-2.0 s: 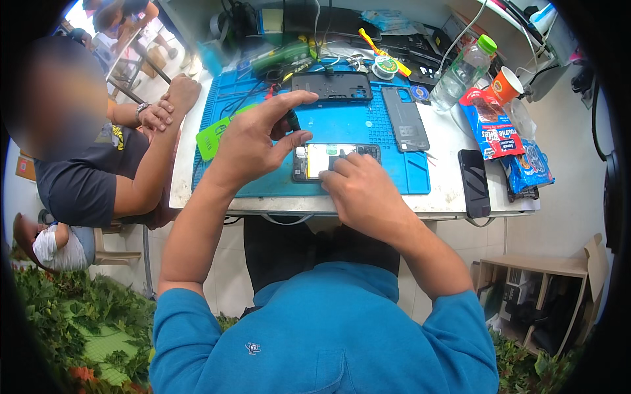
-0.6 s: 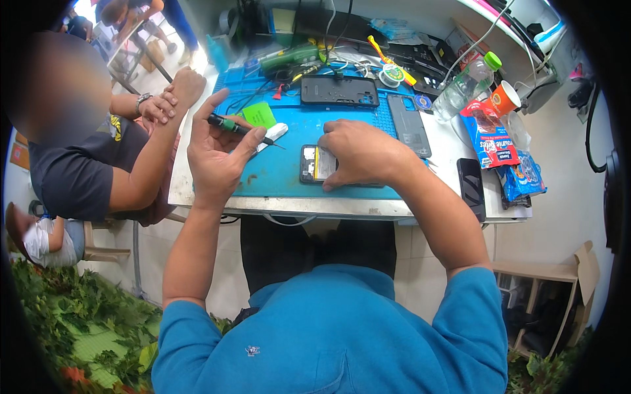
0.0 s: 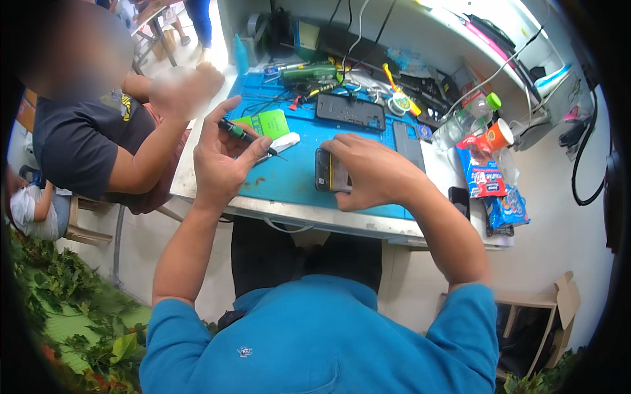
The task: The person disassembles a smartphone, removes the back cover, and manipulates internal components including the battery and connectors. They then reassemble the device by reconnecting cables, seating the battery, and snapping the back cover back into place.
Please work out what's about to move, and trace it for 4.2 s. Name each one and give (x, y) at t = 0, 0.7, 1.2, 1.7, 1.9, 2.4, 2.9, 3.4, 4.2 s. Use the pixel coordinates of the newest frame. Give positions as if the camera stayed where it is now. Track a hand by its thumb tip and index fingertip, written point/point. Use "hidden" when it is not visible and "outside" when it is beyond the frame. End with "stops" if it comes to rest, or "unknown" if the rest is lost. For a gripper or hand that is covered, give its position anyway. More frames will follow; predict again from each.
smartphone with exposed battery: (345, 172) (356, 157) (358, 154) (336, 181) (335, 173) (332, 163) (332, 160) (333, 161) (334, 152)
green and black precision screwdriver: (245, 136) (251, 139) (253, 142) (283, 140) (285, 138) (293, 132) stops
left hand: (268, 142)/(239, 100) (272, 144)/(244, 101) (270, 142)/(244, 97) (286, 139)/(296, 105) (306, 136)/(303, 114) (306, 157)/(314, 139) (292, 146)/(310, 138) (305, 157)/(312, 140) (298, 156)/(305, 134)
right hand: (343, 196)/(329, 151) (364, 184)/(343, 127) (363, 182)/(343, 126) (338, 202)/(316, 147) (337, 194)/(319, 128) (352, 185)/(344, 139) (350, 187)/(355, 122) (350, 186)/(357, 121) (356, 179)/(374, 119)

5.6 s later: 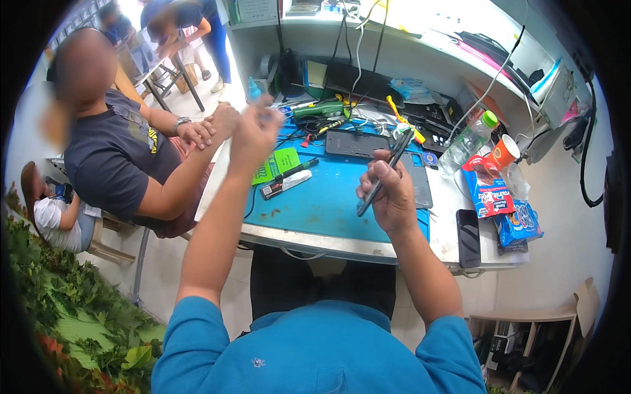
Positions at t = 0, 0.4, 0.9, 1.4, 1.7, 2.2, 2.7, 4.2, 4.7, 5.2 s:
smartphone with exposed battery: (385, 171) (368, 187) (373, 186) (373, 191) (374, 193) (375, 192) (375, 192) (366, 192) (362, 185) (366, 161)
small blue squeeze bottle: (254, 92) (251, 95) (317, 156) (333, 188) (335, 189) (336, 189) (335, 190) (250, 99) stops
left hand: (284, 116)/(271, 102) (256, 85)/(245, 87) (323, 161)/(331, 139) (349, 195)/(355, 167) (351, 197)/(357, 170) (351, 199)/(359, 172) (348, 199)/(356, 173) (256, 89)/(244, 81) (336, 157)/(334, 149) (344, 141)/(342, 136)
right hand: (378, 166)/(375, 153) (359, 179)/(358, 176) (365, 178)/(362, 181) (359, 194)/(360, 180) (356, 197)/(364, 176) (354, 200)/(365, 176) (354, 201)/(373, 172) (348, 202)/(378, 163) (346, 196)/(377, 156) (352, 172)/(383, 134)

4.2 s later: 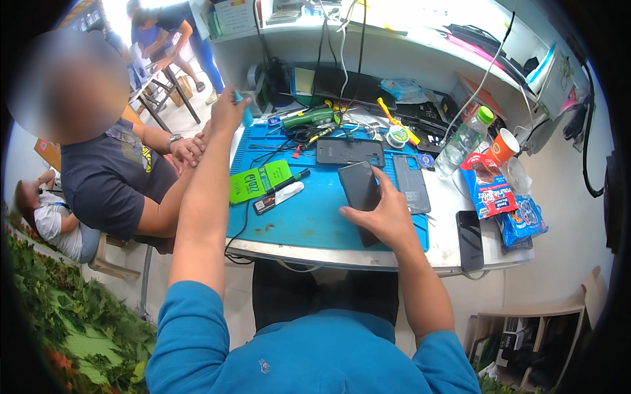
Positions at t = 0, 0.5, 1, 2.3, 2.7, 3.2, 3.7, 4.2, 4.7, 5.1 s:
smartphone with exposed battery: (363, 200) (358, 193) (362, 168) (368, 165) (353, 170) (340, 161) stops
left hand: (249, 100)/(236, 93) (329, 167)/(329, 158) (339, 149)/(336, 143) (328, 139)/(327, 134) (327, 142)/(335, 129) (317, 141)/(319, 123) (317, 137)/(323, 119) stops
right hand: (344, 211)/(374, 169) (342, 206)/(373, 162) (347, 181)/(378, 139) (348, 174)/(373, 147) (334, 175)/(341, 150) (366, 140)/(339, 143) (362, 147)/(327, 150) stops

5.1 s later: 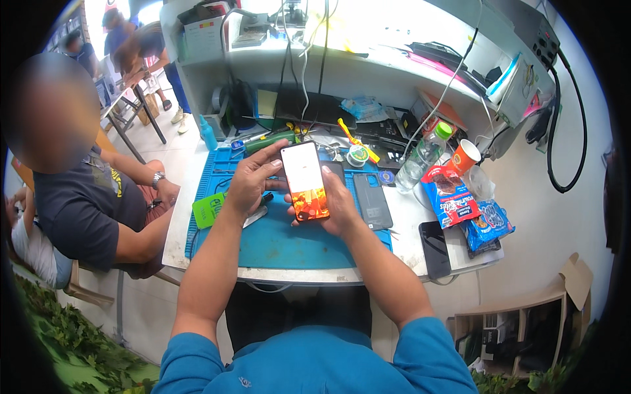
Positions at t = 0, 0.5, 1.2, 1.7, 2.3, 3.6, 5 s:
left hand: (277, 162)/(286, 141) (278, 162)/(287, 141) (276, 162)/(287, 141) (279, 162)/(287, 141) (281, 164)/(288, 137) (305, 180)/(286, 135) (280, 164)/(287, 152)
right hand: (326, 166)/(294, 172) (328, 165)/(295, 173) (329, 164)/(296, 172) (329, 165)/(296, 172) (331, 163)/(296, 172) (349, 158)/(292, 174) (290, 209)/(305, 177)

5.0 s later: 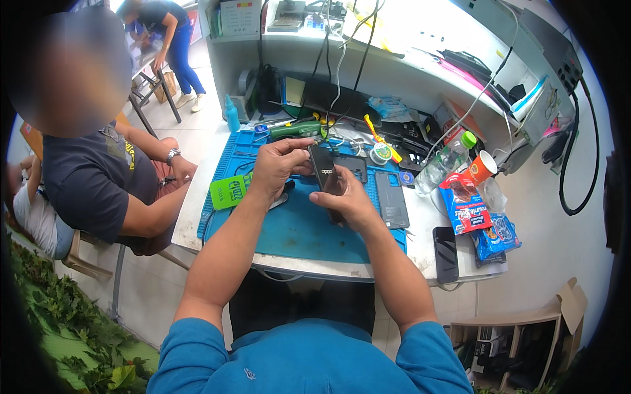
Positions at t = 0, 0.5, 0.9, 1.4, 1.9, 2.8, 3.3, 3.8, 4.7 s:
smartphone with exposed battery: (327, 181) (327, 182) (326, 182) (327, 181) (328, 180) (335, 175) (341, 173) (353, 163) (351, 163)
left hand: (305, 152)/(313, 141) (303, 151)/(311, 141) (304, 152)/(311, 141) (307, 155)/(312, 142) (308, 160)/(313, 142) (320, 168)/(315, 143) (328, 176)/(324, 149) (334, 193)/(340, 173) (333, 196)/(334, 160)
right hand: (311, 198)/(327, 169) (308, 200)/(329, 165) (307, 199)/(331, 165) (310, 198)/(338, 165) (310, 198)/(342, 164) (339, 165)/(346, 157) (342, 162)/(352, 155) (333, 168)/(363, 149) (333, 170)/(362, 148)

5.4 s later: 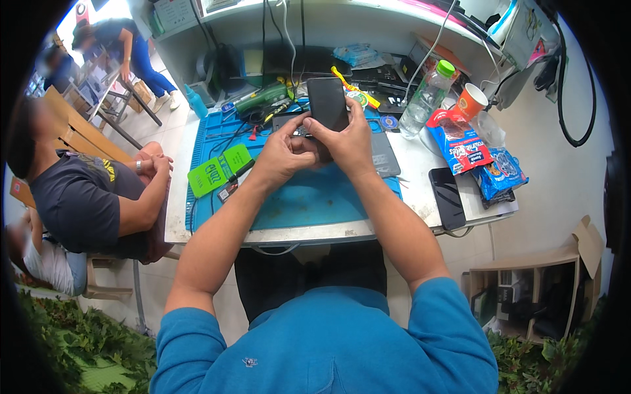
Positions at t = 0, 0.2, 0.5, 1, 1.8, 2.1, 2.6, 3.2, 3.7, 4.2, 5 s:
smartphone with exposed battery: (328, 115) (335, 114) (339, 112) (341, 112) (345, 111) (343, 113) (338, 117) (336, 118) (336, 116) (329, 114) (315, 122)
left hand: (314, 158)/(308, 115) (319, 155)/(310, 108) (319, 153)/(307, 104) (320, 151)/(311, 104) (320, 150)/(313, 107) (323, 152)/(304, 98) (321, 151)/(308, 103) (319, 150)/(311, 108) (312, 139)/(318, 133) (312, 147)/(313, 143) (308, 157)/(311, 144)
right hand: (307, 122)/(336, 99) (313, 113)/(339, 98) (319, 109)/(343, 99) (323, 105)/(344, 102) (330, 102)/(344, 104) (361, 97)/(316, 99) (363, 97)/(312, 98) (355, 100)/(311, 102) (336, 103)/(329, 118) (315, 113)/(324, 112) (298, 126)/(319, 103)

